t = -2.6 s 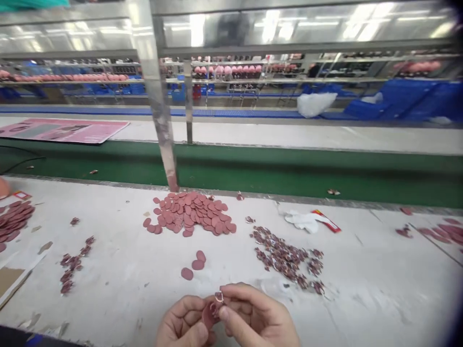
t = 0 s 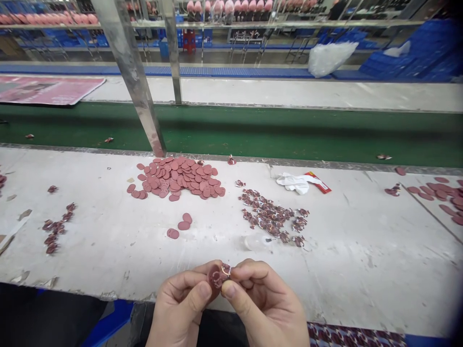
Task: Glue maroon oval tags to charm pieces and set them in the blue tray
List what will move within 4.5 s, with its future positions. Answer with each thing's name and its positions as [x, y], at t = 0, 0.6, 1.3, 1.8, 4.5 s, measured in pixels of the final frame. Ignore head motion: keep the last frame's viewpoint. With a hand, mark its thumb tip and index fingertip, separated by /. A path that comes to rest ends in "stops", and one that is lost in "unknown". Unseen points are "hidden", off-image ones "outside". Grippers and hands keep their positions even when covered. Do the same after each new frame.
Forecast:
maroon oval tag with charm: [218, 276] [219, 280] [219, 279] [219, 282] outside
right hand: [224, 282]/[233, 277] [227, 287]/[237, 285] [224, 288]/[235, 295] [226, 291]/[236, 295] outside

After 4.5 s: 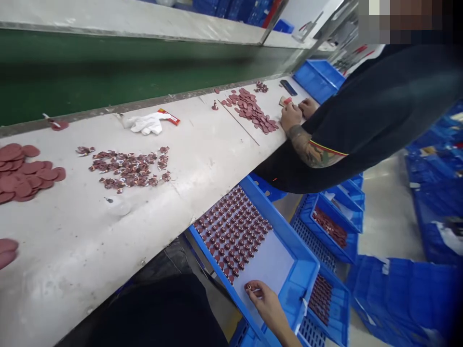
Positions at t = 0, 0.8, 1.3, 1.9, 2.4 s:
maroon oval tag with charm: [252, 288] [236, 288] hidden hidden hidden
maroon oval tag: hidden hidden [11, 283] [30, 300] hidden
clear plastic glue bottle: [127, 204] [127, 204] [127, 204] [130, 194] [87, 243]
right hand: [246, 285]/[246, 285] [232, 287]/[233, 288] [214, 239]/[215, 237] [125, 183]/[105, 195] [72, 229]/[41, 253]

